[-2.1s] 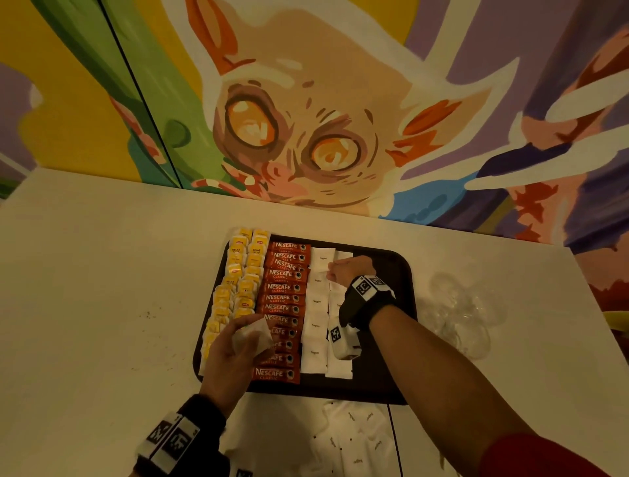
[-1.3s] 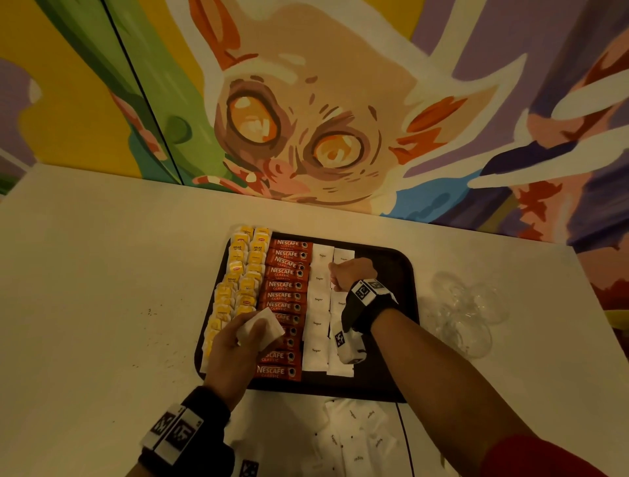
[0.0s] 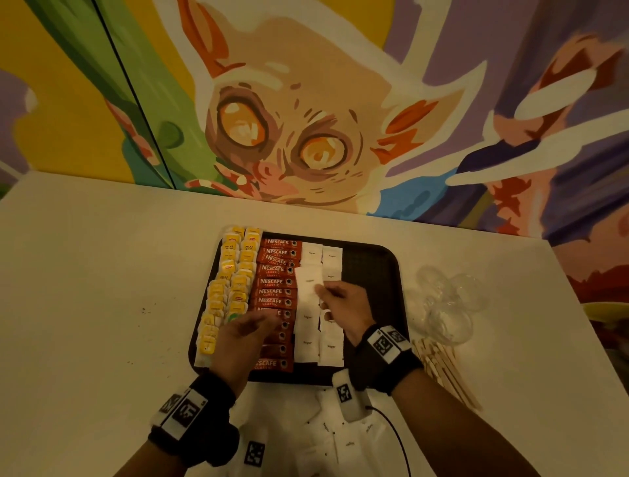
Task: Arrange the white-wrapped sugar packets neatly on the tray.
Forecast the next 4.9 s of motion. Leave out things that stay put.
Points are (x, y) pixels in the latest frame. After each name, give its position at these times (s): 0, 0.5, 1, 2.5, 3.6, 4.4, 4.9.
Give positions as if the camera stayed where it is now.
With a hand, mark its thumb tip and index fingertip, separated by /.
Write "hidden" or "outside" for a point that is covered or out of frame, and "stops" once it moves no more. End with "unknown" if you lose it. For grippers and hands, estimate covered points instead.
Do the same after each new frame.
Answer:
white sugar packet: (310, 281) (334, 256) stops
white sugar packet: hidden hidden hidden hidden (359, 411) (316, 385) (313, 315)
white sugar packet: hidden hidden hidden hidden (285, 407) (286, 383) (269, 349)
left hand: (274, 317)/(277, 313) (282, 339)/(284, 341) (278, 349)/(279, 350) (320, 445)/(312, 397) (294, 408)/(299, 400) (307, 374)/(304, 367) (276, 336)/(278, 328)
right hand: (319, 285)/(318, 282) (342, 260)/(344, 269) (340, 256)/(341, 270) (325, 443)/(330, 407) (355, 406)/(361, 380) (317, 366)/(319, 353) (321, 320)/(319, 313)

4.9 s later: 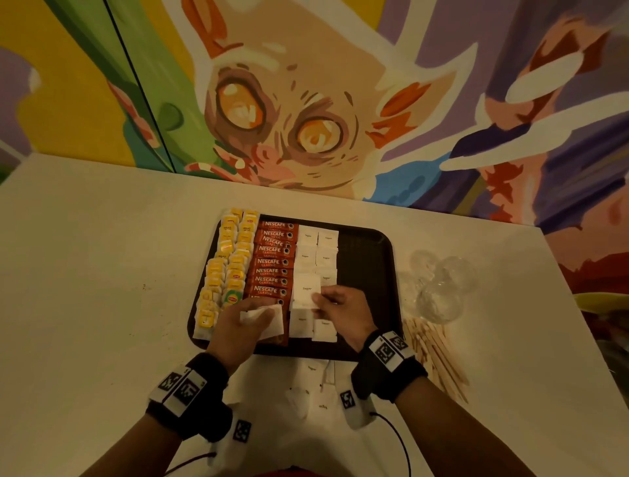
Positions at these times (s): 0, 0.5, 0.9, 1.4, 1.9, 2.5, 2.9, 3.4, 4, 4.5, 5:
white sugar packet: (307, 289) (309, 250) stops
white sugar packet: (264, 321) (250, 318) (254, 315) (256, 306) (269, 308) (286, 309) (287, 285) (330, 254) stops
white sugar packet: hidden hidden hidden hidden hidden hidden hidden (256, 315) (257, 318) (256, 308) (273, 303)
left hand: (271, 308)/(274, 301) (256, 306)/(259, 298) (259, 303)/(262, 296) (258, 298)/(256, 280) (254, 297)/(260, 274) (280, 301)/(281, 305) (272, 286)/(277, 286) (266, 292)/(273, 292) (268, 293)/(273, 294) (255, 270)/(265, 272) (271, 288)/(278, 287)
right hand: (314, 295)/(314, 290) (317, 257)/(320, 253) (310, 259)/(318, 258) (303, 256)/(306, 255) (282, 294)/(278, 292) (285, 285)/(282, 281) (292, 286)/(291, 283) (337, 255)/(340, 252) (332, 255)/(338, 258) (316, 253)/(318, 251) (275, 297)/(274, 295)

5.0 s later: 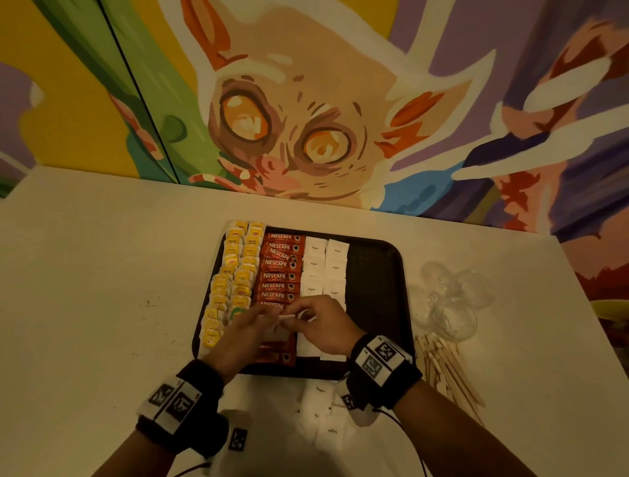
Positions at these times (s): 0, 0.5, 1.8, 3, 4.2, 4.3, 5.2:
white sugar packet: (280, 323) (288, 321) (312, 283) stops
white sugar packet: hidden hidden hidden (322, 426) (330, 407) (334, 407) (304, 379)
white sugar packet: hidden hidden hidden hidden (320, 389) (322, 385) (281, 356)
left hand: (278, 309)/(285, 307) (281, 317)/(290, 320) (283, 374)/(288, 374) (322, 429)/(313, 382) (304, 429)/(299, 388) (304, 423)/(296, 393) (295, 356)/(299, 351)
right hand: (283, 318)/(281, 315) (292, 309)/(287, 304) (321, 294)/(327, 294) (314, 453)/(316, 390) (334, 411)/(331, 391) (337, 408)/(333, 390) (308, 381)/(315, 366)

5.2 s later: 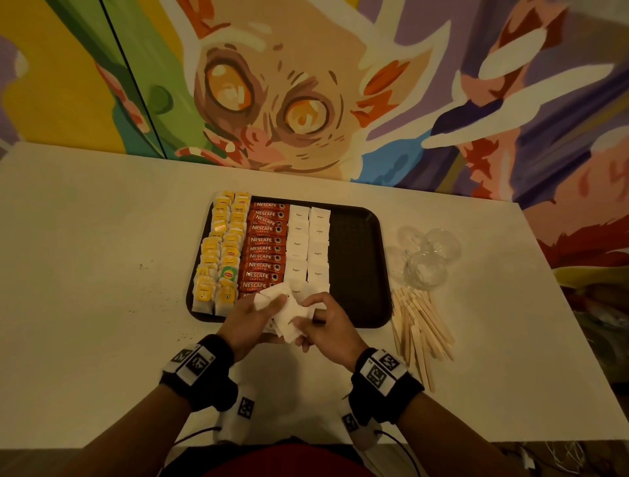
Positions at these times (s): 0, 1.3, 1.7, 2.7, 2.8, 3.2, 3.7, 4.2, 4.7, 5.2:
white sugar packet: (292, 313) (282, 298) (282, 290) (319, 245) (319, 245) (319, 246) (318, 240) (318, 240) (318, 240) hidden
white sugar packet: hidden hidden hidden (267, 271) (269, 270) (273, 270) (279, 268) (288, 270) (298, 260) (296, 262)
white sugar packet: (270, 298) (251, 281) (245, 278) (244, 267) (245, 268) (249, 266) (248, 268) (243, 274) (244, 271) (231, 268)
left hand: (283, 296)/(287, 293) (278, 292)/(274, 278) (275, 286)/(267, 271) (262, 270)/(254, 261) (264, 269)/(259, 260) (265, 271)/(260, 261) (268, 271)/(264, 261) (265, 275)/(258, 267) (255, 277)/(250, 266) (255, 272)/(245, 259)
right hand: (295, 318)/(301, 306) (299, 296)/(301, 290) (300, 290)/(297, 288) (330, 239)/(330, 238) (330, 241)/(329, 240) (329, 242)/(332, 239) (288, 258)/(287, 260) (288, 273)/(286, 267) (300, 263)/(307, 257) (296, 266)/(309, 262)

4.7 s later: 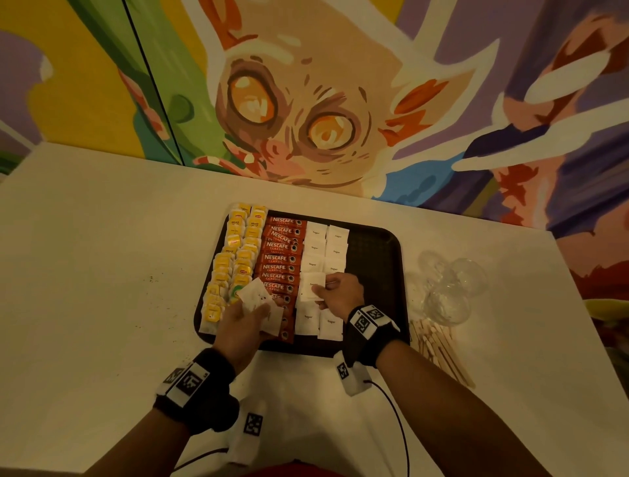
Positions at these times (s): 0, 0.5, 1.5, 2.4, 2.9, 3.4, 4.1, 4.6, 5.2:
white sugar packet: (271, 318) (270, 313) (284, 312) (307, 315) (335, 293) stops
white sugar packet: hidden hidden hidden hidden (267, 309) (265, 315) (258, 317) (256, 326) (291, 328)
white sugar packet: (255, 295) (240, 295) (247, 298) (256, 297) (259, 301) (263, 296) (250, 300) (244, 309) (259, 312)
left hand: (266, 303)/(262, 289) (266, 300)/(256, 285) (273, 309)/(266, 290) (279, 298)/(273, 288) (269, 300)/(270, 294) (260, 289)/(267, 284) (260, 299)/(267, 290) (254, 303)/(258, 294) (274, 316)/(273, 306)
right hand: (314, 287)/(321, 281) (309, 290)/(323, 285) (294, 303)/(292, 298) (310, 311)/(310, 306) (341, 291)/(346, 287) (337, 292)/(344, 288) (262, 324)/(264, 289) (266, 326)/(278, 319) (297, 326)/(298, 321)

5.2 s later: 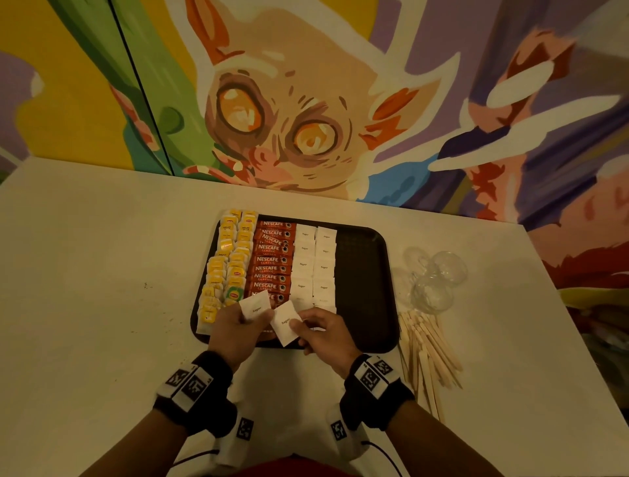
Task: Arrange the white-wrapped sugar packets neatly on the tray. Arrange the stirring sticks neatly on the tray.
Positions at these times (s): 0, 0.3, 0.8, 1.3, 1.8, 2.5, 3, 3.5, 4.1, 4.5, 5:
white sugar packet: (287, 323) (298, 320) stops
white sugar packet: (255, 306) (255, 311) (254, 319) (261, 325) (281, 336) (325, 325) stops
left hand: (270, 311)/(268, 302) (265, 312)/(266, 306) (264, 315)/(263, 310) (275, 342)/(273, 319) (273, 329)/(276, 324) (271, 333)/(276, 337) (284, 336)/(288, 341) (318, 343)/(322, 347) (425, 368)/(419, 365) (439, 366)/(423, 359) (414, 362)/(403, 329)
right hand: (293, 320)/(293, 316) (306, 320)/(303, 318) (310, 318)/(311, 319) (301, 312)/(306, 317) (290, 330)/(289, 332) (334, 323)/(335, 318) (331, 315)/(333, 318) (366, 322)/(369, 323) (422, 347)/(441, 337) (440, 349)/(439, 358) (450, 346)/(448, 351)

